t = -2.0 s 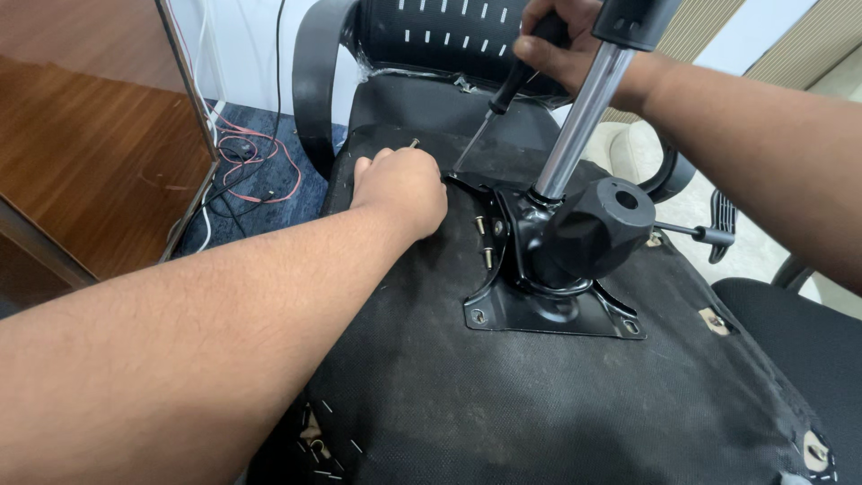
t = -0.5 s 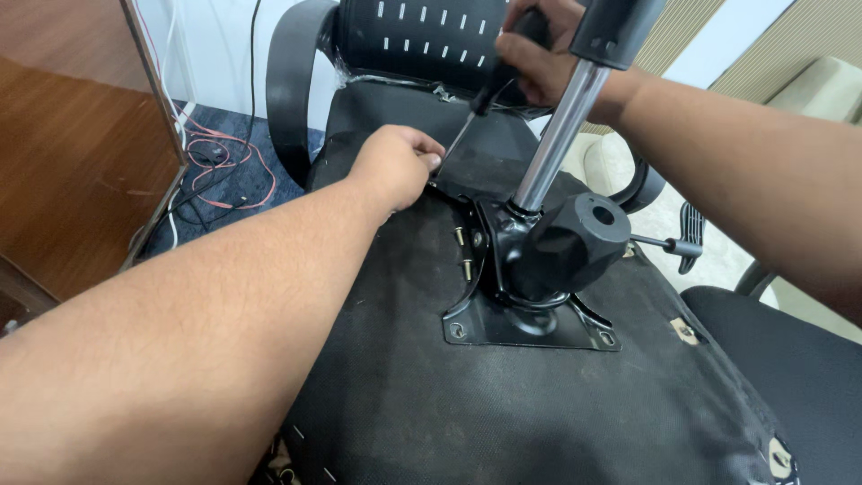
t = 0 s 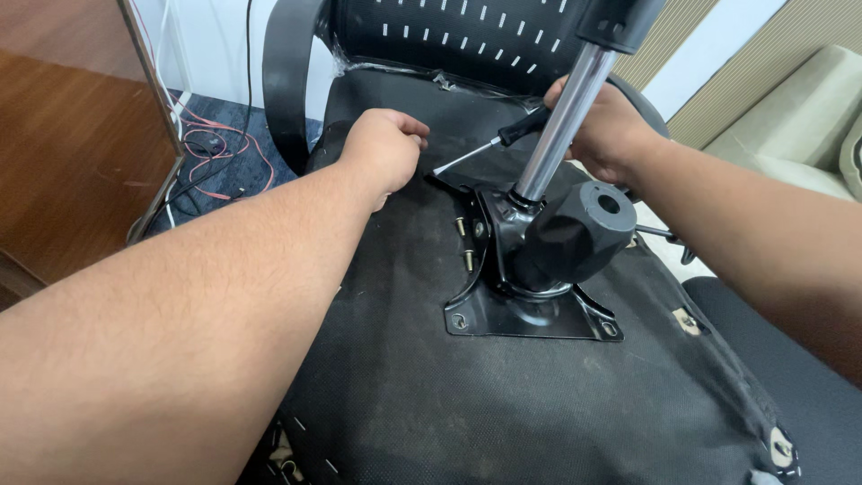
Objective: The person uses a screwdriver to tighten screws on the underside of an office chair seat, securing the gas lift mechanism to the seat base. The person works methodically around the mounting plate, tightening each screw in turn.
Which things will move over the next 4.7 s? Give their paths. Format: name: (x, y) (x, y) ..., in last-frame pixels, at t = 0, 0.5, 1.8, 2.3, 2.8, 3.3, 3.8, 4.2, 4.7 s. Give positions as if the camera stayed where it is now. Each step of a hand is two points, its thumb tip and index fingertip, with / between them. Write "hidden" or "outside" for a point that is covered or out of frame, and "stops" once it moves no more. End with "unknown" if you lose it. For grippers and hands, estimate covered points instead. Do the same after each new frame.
black-handled screwdriver: (504, 137) (511, 146) (513, 176) (514, 176) (515, 176) (526, 161) (518, 177) stops
left hand: (415, 140)/(428, 132) (415, 144)/(429, 136) (406, 155)/(422, 145) (401, 173)/(405, 170) (415, 174)/(424, 174) (430, 178)/(432, 177) (422, 161)/(428, 167) (419, 146)/(425, 154) (421, 149)/(426, 158)
right hand: (545, 107)/(550, 97) (557, 109)/(553, 116) (541, 180)/(541, 186) (538, 175)/(538, 189) (548, 175)/(544, 188) (550, 158)/(546, 182) (543, 173)/(542, 187) stops

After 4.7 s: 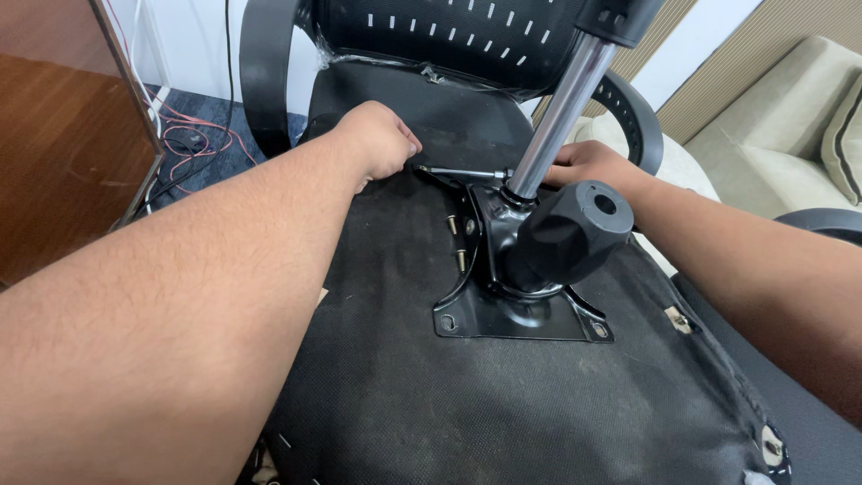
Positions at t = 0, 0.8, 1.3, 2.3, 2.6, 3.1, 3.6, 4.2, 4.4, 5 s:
black-handled screwdriver: (508, 174) (508, 172) (505, 178) (508, 182) (514, 164) (515, 162) (560, 168) (588, 186) (604, 191) (605, 187)
left hand: (413, 146)/(418, 156) (400, 155)/(414, 155) (402, 160)/(416, 160) (440, 173)/(420, 176) (434, 174)/(418, 157) (445, 178)/(428, 155) (444, 176)/(420, 154) (426, 183)/(423, 172) (428, 170)/(424, 167) (412, 171)/(421, 169)
right hand: (532, 172)/(533, 185) (527, 188)/(529, 181) (532, 190)/(529, 190) (528, 191)/(527, 198) (535, 175)/(535, 191) (537, 177)/(533, 186) (559, 185)/(573, 181) (598, 208)/(599, 196) (611, 210)/(614, 196) (614, 204)/(612, 203)

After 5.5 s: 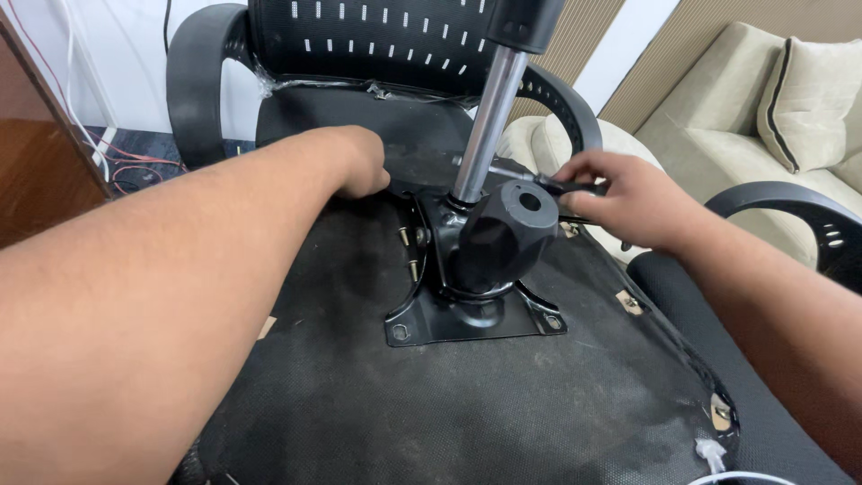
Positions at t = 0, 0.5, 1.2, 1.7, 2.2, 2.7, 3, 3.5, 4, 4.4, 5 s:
black-handled screwdriver: (544, 179) (571, 140) (600, 218) stops
left hand: (382, 178)/(356, 182) (384, 177)/(361, 184) (385, 179)/(365, 186) (385, 178)/(362, 185) (385, 179)/(365, 183) (388, 182)/(362, 185) (387, 174)/(361, 186) (364, 180)/(363, 182) (370, 183)/(362, 185) (390, 178)/(350, 183) (389, 175)/(367, 182)
right hand: (563, 202)/(559, 184) (615, 110)/(632, 82) (664, 147)/(637, 142) (663, 157)/(647, 161) (673, 171)/(650, 152) (673, 173)/(650, 153) (667, 172)/(644, 160) (666, 172)/(645, 160) (664, 173)/(643, 162) (665, 173)/(643, 162) (670, 166)/(656, 155)

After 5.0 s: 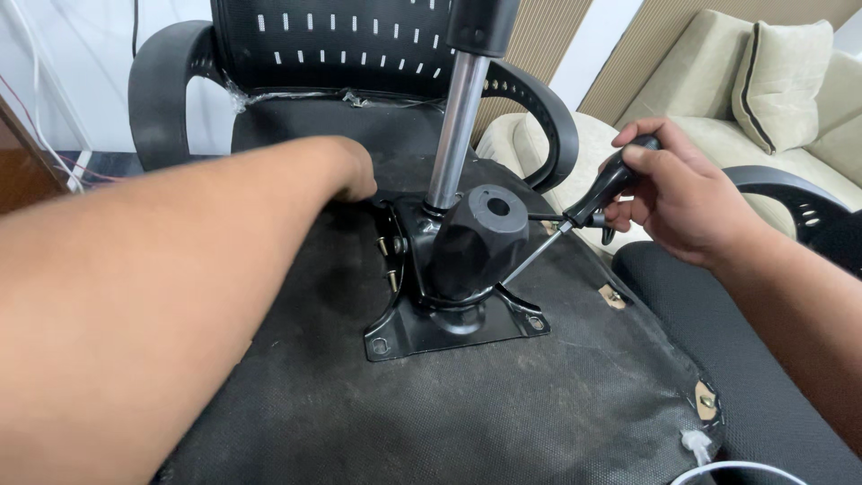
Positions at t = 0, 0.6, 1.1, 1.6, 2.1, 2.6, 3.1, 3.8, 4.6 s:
right hand: (638, 157)/(624, 147) (619, 155)/(607, 158) (651, 168)/(624, 153) (633, 158)/(614, 155) (640, 170)/(618, 154) (637, 167)/(619, 156) (632, 165)/(616, 159) (641, 176)/(623, 160) (640, 169)/(612, 153)

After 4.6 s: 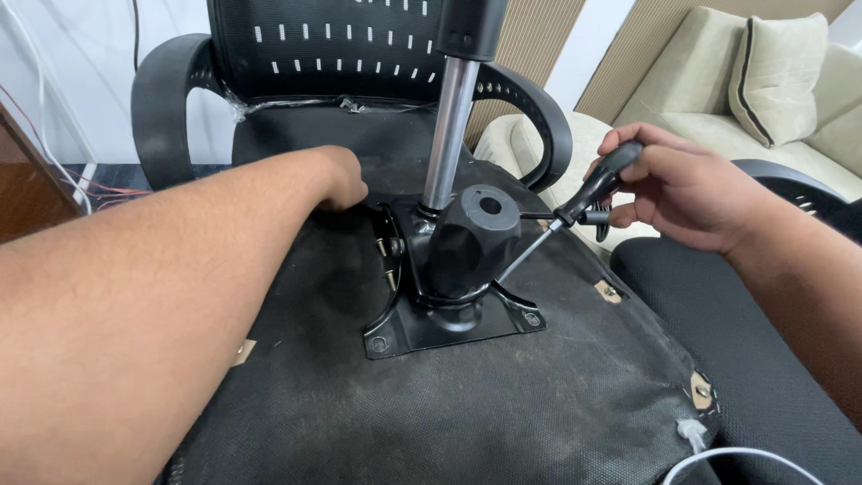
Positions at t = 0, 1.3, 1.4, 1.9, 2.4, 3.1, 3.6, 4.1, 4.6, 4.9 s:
black-handled screwdriver: (564, 216) (572, 209) (583, 189) (621, 171) (630, 220) (619, 229) (618, 232) (620, 232) (632, 222) (619, 242)
brass-colored bolt: (391, 279) (391, 279) (391, 279) (391, 279) (391, 279) (391, 279) (389, 283) (388, 287) (389, 293) (372, 377)
black chair mounting plate with gas lift: (443, 260) (443, 260) (443, 260) (442, 261) (441, 262) (444, 281) stops
left hand: (356, 190)/(337, 201) (355, 179)/(350, 186) (359, 150)/(348, 155) (555, 208)/(533, 208) (538, 374)/(534, 325) (377, 301)/(365, 239) (392, 295)/(383, 281) (379, 296)/(370, 283) (385, 328)/(393, 293) (375, 406)/(383, 377)
right hand: (629, 167)/(602, 153) (632, 158)/(614, 154) (657, 126)/(640, 137) (697, 109)/(672, 112) (702, 155)/(671, 163) (683, 169)/(654, 181) (680, 170)/(654, 182) (681, 171)/(652, 179) (700, 158)/(666, 162) (683, 167)/(651, 187)

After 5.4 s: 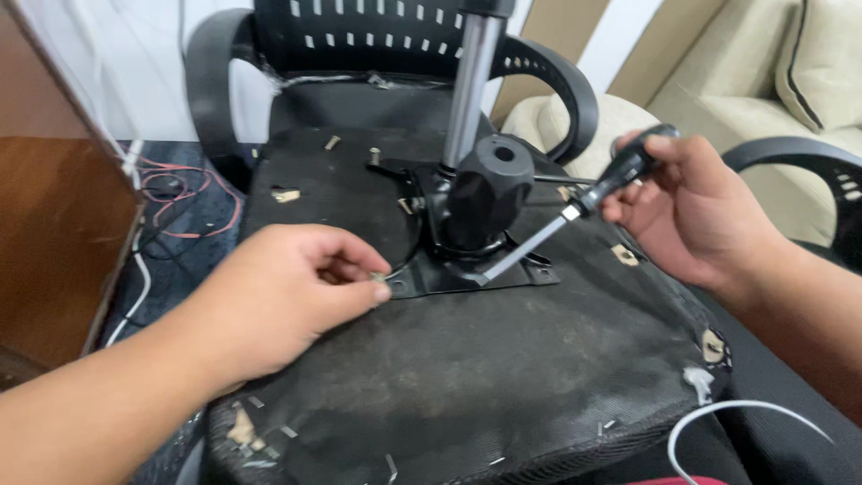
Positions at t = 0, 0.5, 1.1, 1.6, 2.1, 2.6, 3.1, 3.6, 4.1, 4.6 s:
black-handled screwdriver: (582, 203) (535, 210) (523, 218) (498, 248) (512, 249) (522, 238) (516, 247) stops
brass-colored bolt: (380, 279) (363, 282) (371, 283) (375, 276) (379, 276) (402, 276) (389, 269) (382, 284) (395, 285) (393, 282)
left hand: (381, 294)/(380, 280) (360, 297)/(360, 283) (368, 282)/(369, 279) (371, 279)/(374, 278) (376, 278)/(377, 278) (395, 278)/(401, 280) (383, 270)/(384, 279) (384, 286)/(384, 277) stops
right hand: (655, 139)/(626, 148) (622, 156)/(596, 149) (596, 156)/(569, 165) (557, 187)/(521, 205) (569, 188)/(549, 210) (581, 180)/(553, 206) (572, 187)/(537, 206) (581, 184)/(552, 202) (581, 183)/(549, 199) (577, 184)/(541, 204)

